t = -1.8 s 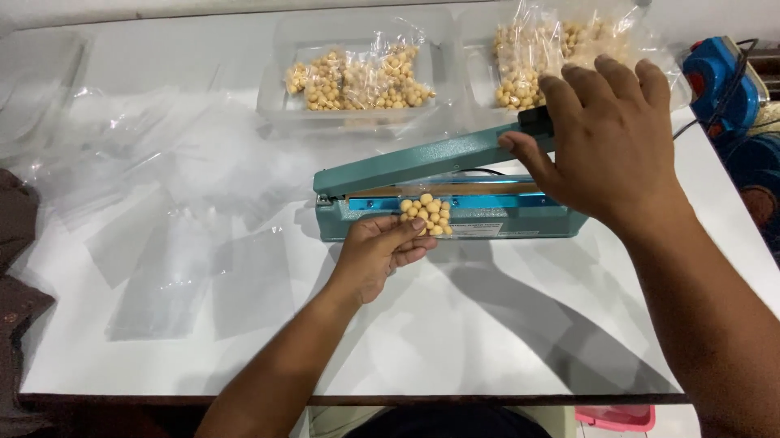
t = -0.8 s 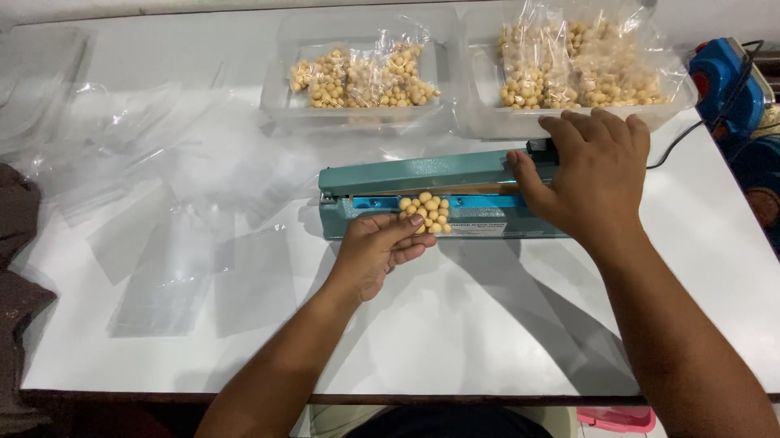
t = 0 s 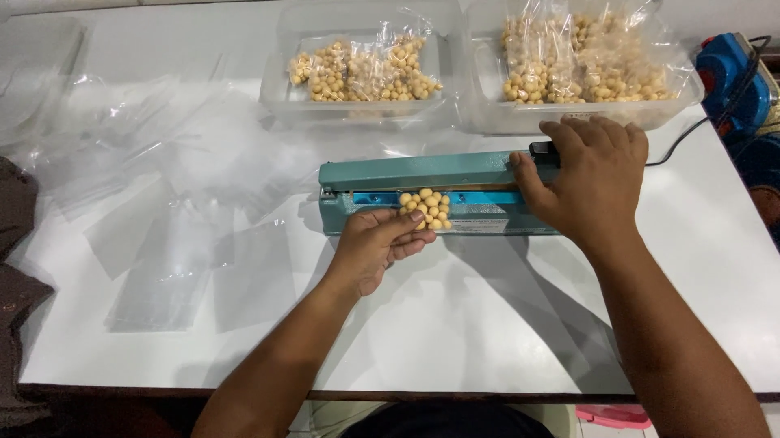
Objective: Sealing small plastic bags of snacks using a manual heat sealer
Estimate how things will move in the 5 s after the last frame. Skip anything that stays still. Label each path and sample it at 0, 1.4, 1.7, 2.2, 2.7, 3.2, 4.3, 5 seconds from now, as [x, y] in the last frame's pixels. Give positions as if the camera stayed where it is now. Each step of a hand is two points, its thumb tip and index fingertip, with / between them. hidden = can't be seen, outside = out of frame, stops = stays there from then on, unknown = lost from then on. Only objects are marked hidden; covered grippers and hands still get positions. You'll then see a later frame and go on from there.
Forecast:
teal heat sealer with black-handled lever: [461, 176] [462, 181] [461, 180] [461, 180] [462, 181] [462, 180] [481, 146] [481, 146]
small clear bag of round snacks: [425, 207] [430, 212] [430, 212] [430, 212] [430, 212] [430, 212] [439, 203] [438, 227]
left hand: [422, 214]/[427, 214] [444, 233]/[425, 167] [452, 248]/[426, 170] [453, 250]/[426, 171] [455, 244]/[423, 171] [448, 238]/[423, 172] [428, 217]/[414, 207] [439, 247]/[424, 217]
right hand: [518, 158]/[546, 125] [515, 160]/[544, 131] [515, 162]/[543, 131] [516, 163]/[545, 130] [520, 164]/[544, 132] [521, 163]/[546, 130] [464, 240]/[458, 245] [459, 247]/[460, 223]

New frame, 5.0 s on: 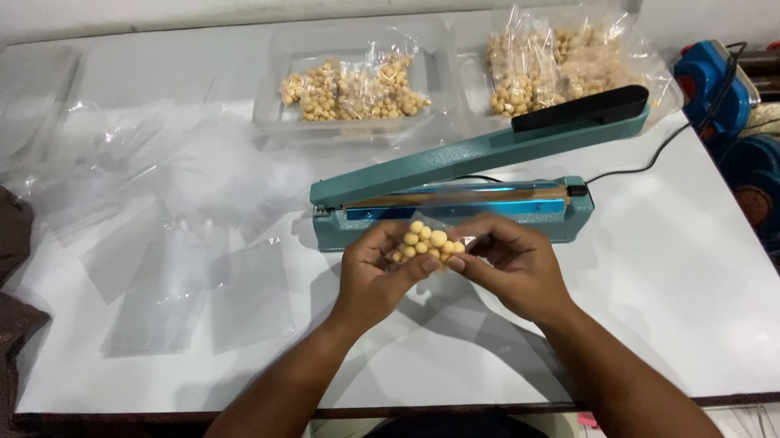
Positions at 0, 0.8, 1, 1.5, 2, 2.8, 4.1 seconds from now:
small clear bag of round snacks: [429, 241] [433, 244] [434, 248] [430, 257] [438, 249] [427, 285] [429, 267]
left hand: [430, 261]/[414, 232] [439, 251]/[431, 237] [438, 244]/[432, 239] [433, 246]/[428, 244] [426, 256]/[418, 231] [425, 262]/[435, 270] [407, 244]/[417, 244]
right hand: [450, 261]/[449, 237] [445, 248]/[447, 244] [442, 247]/[445, 245] [447, 249]/[445, 231] [448, 258]/[452, 252] [453, 260]/[450, 259] [455, 245]/[451, 248]

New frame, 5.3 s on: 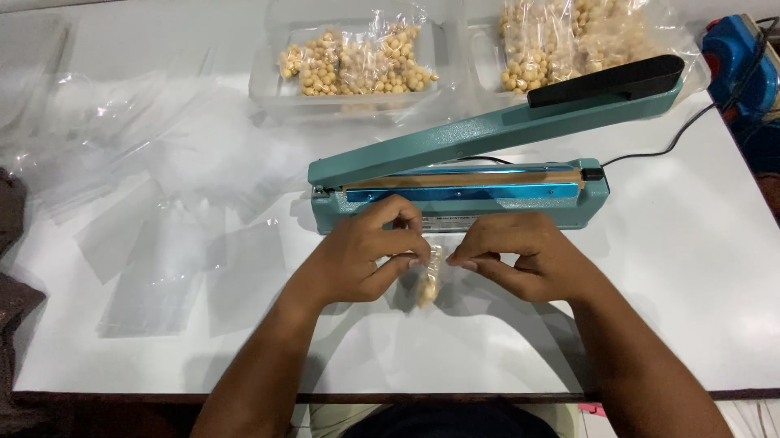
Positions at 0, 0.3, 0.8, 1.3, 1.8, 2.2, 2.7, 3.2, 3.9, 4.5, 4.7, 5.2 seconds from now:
small clear bag of round snacks: [429, 281] [446, 299] [438, 286] [431, 260] [427, 262] [454, 269] [434, 254] [447, 226] [446, 225] [449, 218] [444, 215] [424, 205]
left hand: [423, 255]/[422, 263] [428, 271]/[431, 285] [429, 268]/[426, 272] [408, 248]/[431, 258] [402, 244]/[421, 252] [439, 288]/[430, 199] [434, 243]/[434, 242] [435, 237]/[435, 222] [448, 233]/[445, 225] [452, 250]/[437, 223] [440, 242]/[427, 215] [429, 230]/[411, 208]
right hand: [461, 255]/[446, 265] [471, 275]/[456, 286] [472, 270]/[463, 282] [468, 248]/[455, 252] [469, 246]/[452, 251] [483, 245]/[461, 253] [496, 266]/[487, 240] [466, 252]/[477, 202] [449, 235]/[455, 225] [458, 232]/[462, 225] [450, 240]/[458, 226] [459, 245]/[452, 217]

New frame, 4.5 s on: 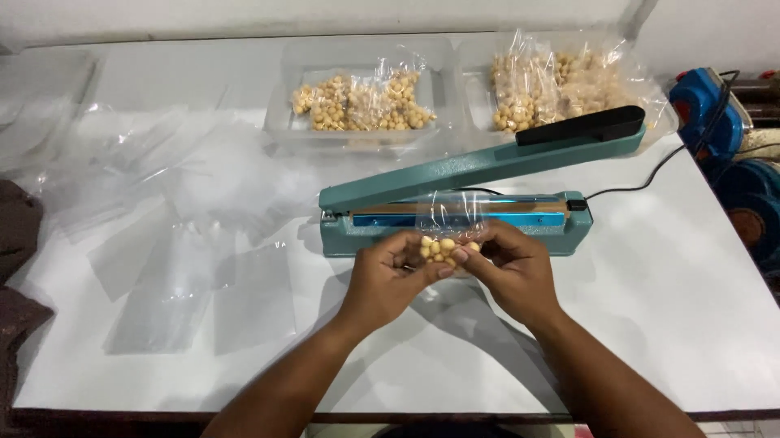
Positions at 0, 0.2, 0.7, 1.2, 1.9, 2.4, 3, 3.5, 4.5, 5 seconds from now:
small clear bag of round snacks: [447, 241] [443, 238] [427, 229] [294, 104] stops
small clear bag of round snacks: hidden hidden hidden hidden [510, 111] [510, 111] [513, 53] [454, 229] [439, 236] [433, 235]
left hand: [451, 269]/[437, 245] [440, 262]/[427, 238] [431, 249]/[414, 230] [297, 97]/[261, 93] [448, 324]/[446, 310] [446, 323]/[441, 299] [436, 305]/[435, 279] [452, 288]/[433, 194] [436, 266]/[423, 214] [438, 261]/[430, 231]
right hand: [456, 253]/[460, 246] [449, 260]/[456, 248] [457, 264]/[451, 239] [459, 277]/[453, 264] [626, 120]/[635, 117] [517, 97]/[505, 62] [535, 39]/[539, 32] [463, 190]/[476, 171] [448, 264]/[458, 235] [448, 271]/[454, 239]

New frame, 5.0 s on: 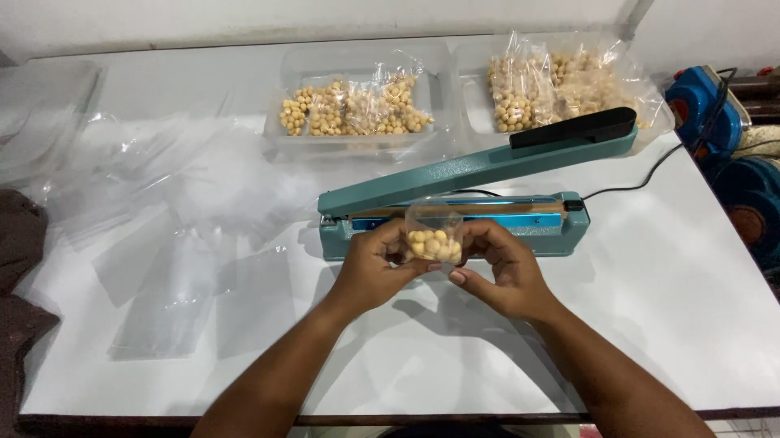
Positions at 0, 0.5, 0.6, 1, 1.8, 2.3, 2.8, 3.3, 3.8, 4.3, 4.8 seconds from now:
small clear bag of round snacks: [434, 238] [443, 247] [443, 247] [440, 250] [446, 248] [445, 258] [441, 258] [443, 252] [440, 241] stops
left hand: [439, 265]/[430, 235] [449, 270]/[443, 238] [446, 267]/[442, 238] [449, 259]/[449, 244] [431, 250]/[431, 236] [444, 261]/[438, 251] [432, 253]/[430, 240] [424, 243]/[428, 235] [417, 232]/[421, 227] stops
right hand: [449, 275]/[454, 242] [454, 265]/[455, 243] [453, 265]/[456, 244] [454, 267]/[457, 246] [469, 246]/[469, 241] [453, 264]/[453, 248] [464, 258]/[463, 246] [474, 249]/[466, 234] [473, 238]/[465, 229] [474, 236]/[467, 226] [468, 239]/[465, 231]

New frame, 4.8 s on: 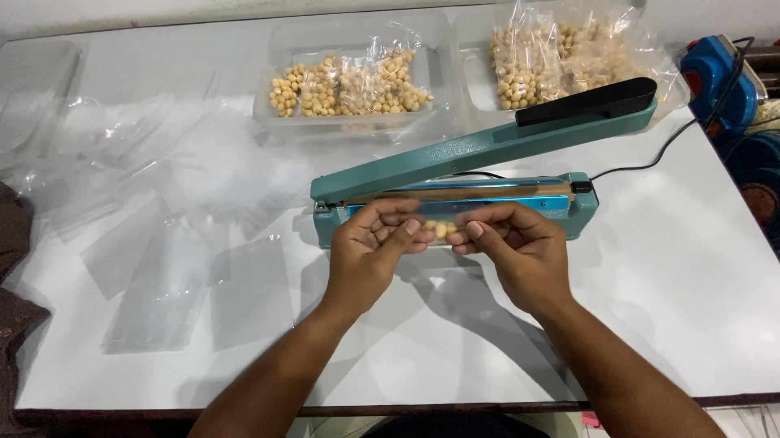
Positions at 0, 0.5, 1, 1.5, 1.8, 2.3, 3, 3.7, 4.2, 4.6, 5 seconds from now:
small clear bag of round snacks: [440, 227] [441, 234] [439, 227] [445, 243] [444, 247] [443, 247] [457, 247] [451, 240] [431, 227] [424, 221] [423, 222]
left hand: [415, 222]/[419, 207] [413, 220]/[417, 215] [417, 222]/[421, 216] [415, 223]/[419, 226] [412, 221]/[414, 222] [411, 217]/[412, 219] [460, 287]/[449, 245] [462, 267]/[449, 253] [437, 236]/[430, 242] [431, 227]/[423, 239] [429, 228]/[429, 238]
right hand: [469, 226]/[466, 217] [472, 226]/[469, 217] [467, 226]/[465, 214] [483, 220]/[475, 221] [482, 222]/[476, 220] [480, 215]/[474, 218] [499, 206]/[492, 213] [522, 189]/[522, 183] [526, 191]/[526, 181] [522, 194]/[522, 184] [566, 167]/[575, 154]

